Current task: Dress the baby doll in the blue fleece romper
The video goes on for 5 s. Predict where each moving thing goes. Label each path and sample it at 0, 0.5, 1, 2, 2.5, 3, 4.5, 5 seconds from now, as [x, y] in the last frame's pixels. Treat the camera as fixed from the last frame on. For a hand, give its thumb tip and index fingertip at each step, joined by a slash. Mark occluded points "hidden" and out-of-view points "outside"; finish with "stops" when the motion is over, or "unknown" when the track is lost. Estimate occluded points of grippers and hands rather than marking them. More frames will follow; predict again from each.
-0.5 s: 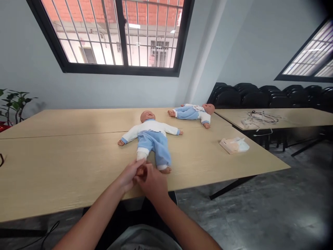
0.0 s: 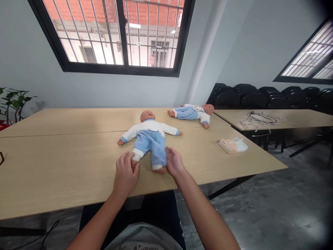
baby doll in white top: [150, 131] [144, 130] [143, 135] [145, 139] [145, 140] [145, 139] [151, 132] [152, 135]
blue fleece romper: [151, 142] [139, 142] [135, 147] [140, 149] [141, 150] [141, 151] hidden hidden
left hand: [141, 165]/[137, 156] [141, 170]/[140, 166] [114, 164]/[106, 161] [106, 177]/[96, 169] [142, 196]/[138, 186] [122, 170]/[128, 170] [149, 154]/[155, 156] [147, 160]/[152, 161]
right hand: [169, 147]/[165, 148] [149, 149]/[150, 145] [152, 148]/[150, 150] [161, 143]/[163, 143] [158, 155]/[148, 152] [149, 159]/[143, 156] unknown

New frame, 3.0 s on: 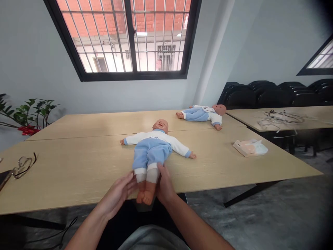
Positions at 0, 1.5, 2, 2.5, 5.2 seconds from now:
baby doll in white top: [156, 142] [162, 135] [163, 137] [161, 139] [161, 136]
blue fleece romper: [152, 153] hidden hidden [159, 149] [160, 149]
left hand: [134, 171]/[140, 172] [160, 156]/[165, 158] [157, 162]/[163, 164] [159, 168]/[159, 170] [165, 172]/[160, 173]

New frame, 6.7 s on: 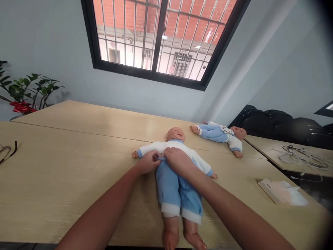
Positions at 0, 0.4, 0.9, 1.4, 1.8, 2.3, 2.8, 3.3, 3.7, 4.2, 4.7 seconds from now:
blue fleece romper: [177, 182] [178, 181] [178, 181] [179, 181] [179, 181] [178, 182] [177, 181] [177, 179] [177, 172] [175, 167] [175, 169]
right hand: [167, 157]/[166, 158] [168, 152]/[172, 158] [171, 159]/[170, 160] [174, 153]/[172, 156] [169, 147]/[169, 151] [170, 155]/[169, 149] [168, 153]/[169, 150] [167, 150]/[166, 146] [171, 150]/[165, 145] [170, 147]/[167, 140] [167, 150]/[169, 153]

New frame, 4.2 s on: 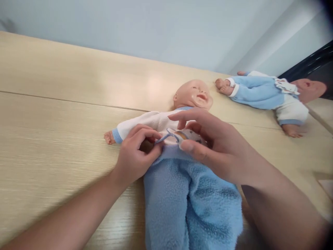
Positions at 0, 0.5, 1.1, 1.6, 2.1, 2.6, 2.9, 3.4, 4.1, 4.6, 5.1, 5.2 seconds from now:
baby doll in white top: [185, 156] [185, 156] [185, 156] [185, 156] [189, 156] [192, 157] [190, 160] [185, 173] [185, 169] [182, 171] [183, 157] [182, 155]
blue fleece romper: [188, 189] [187, 197] [185, 198] [183, 198] [184, 206] [178, 218] [177, 216] [175, 223] [175, 217] [170, 221] [174, 202] [173, 199]
left hand: [159, 141]/[159, 138] [153, 140]/[153, 147] [152, 142]/[153, 147] [149, 142]/[149, 144] [147, 142]/[149, 142] [144, 146]/[140, 150] [141, 144]/[137, 143] [138, 134]/[136, 134] [142, 135]/[141, 136] [141, 136]/[141, 137] [155, 147]/[146, 139] [155, 149]/[147, 136]
right hand: [180, 136]/[171, 115] [170, 145]/[175, 147] [181, 150]/[177, 150] [179, 152]/[173, 157] [143, 130]/[133, 129] [173, 122]/[159, 112] [178, 130]/[163, 124] [155, 154]/[153, 140] [143, 133]/[153, 141] [140, 152]/[171, 147] [142, 124]/[155, 125] [143, 120]/[157, 120]

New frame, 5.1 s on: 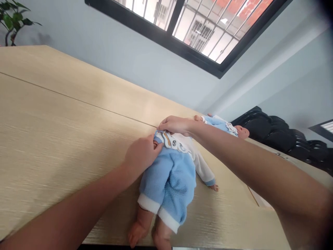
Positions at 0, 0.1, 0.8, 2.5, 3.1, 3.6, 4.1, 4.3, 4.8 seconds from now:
baby doll in white top: [175, 151] [174, 150] [176, 150] [181, 151] [189, 159] stops
blue fleece romper: [169, 174] [168, 173] [170, 169] [164, 170] [172, 175] [175, 175] [175, 176] [175, 176] [181, 177]
left hand: [162, 143]/[156, 140] [162, 144]/[156, 138] [153, 130]/[151, 138] [163, 132]/[158, 131] [182, 158]/[184, 152] [188, 154]/[189, 153] [189, 152]/[186, 150] [183, 148]/[186, 146] [189, 146]/[191, 145]
right hand: [156, 130]/[163, 132] [156, 129]/[164, 129] [180, 125]/[186, 127] [200, 170]/[198, 159] [191, 163]/[191, 165] [189, 162]/[191, 160] [196, 159]/[197, 157] [198, 159]/[199, 154] [200, 160]/[199, 156]

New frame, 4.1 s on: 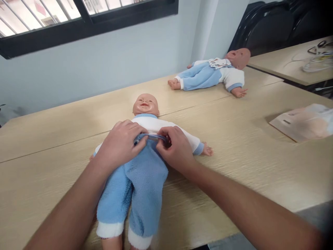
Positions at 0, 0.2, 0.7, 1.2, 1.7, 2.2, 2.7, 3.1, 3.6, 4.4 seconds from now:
left hand: [147, 138]/[146, 136] [140, 136]/[143, 132] [140, 132]/[142, 128] [144, 134]/[143, 125] [137, 129]/[140, 126] [147, 134]/[150, 131] [141, 133]/[146, 132] [135, 128]/[136, 134] [139, 126]/[131, 131] [132, 127]/[135, 128]
right hand: [162, 139]/[159, 137] [164, 138]/[160, 132] [165, 137]/[161, 135] [161, 141]/[159, 138] [164, 137]/[163, 137] [172, 136]/[175, 141] [177, 144]/[180, 133] [199, 133]/[197, 123] [166, 118]/[170, 97] [144, 126]/[147, 131]

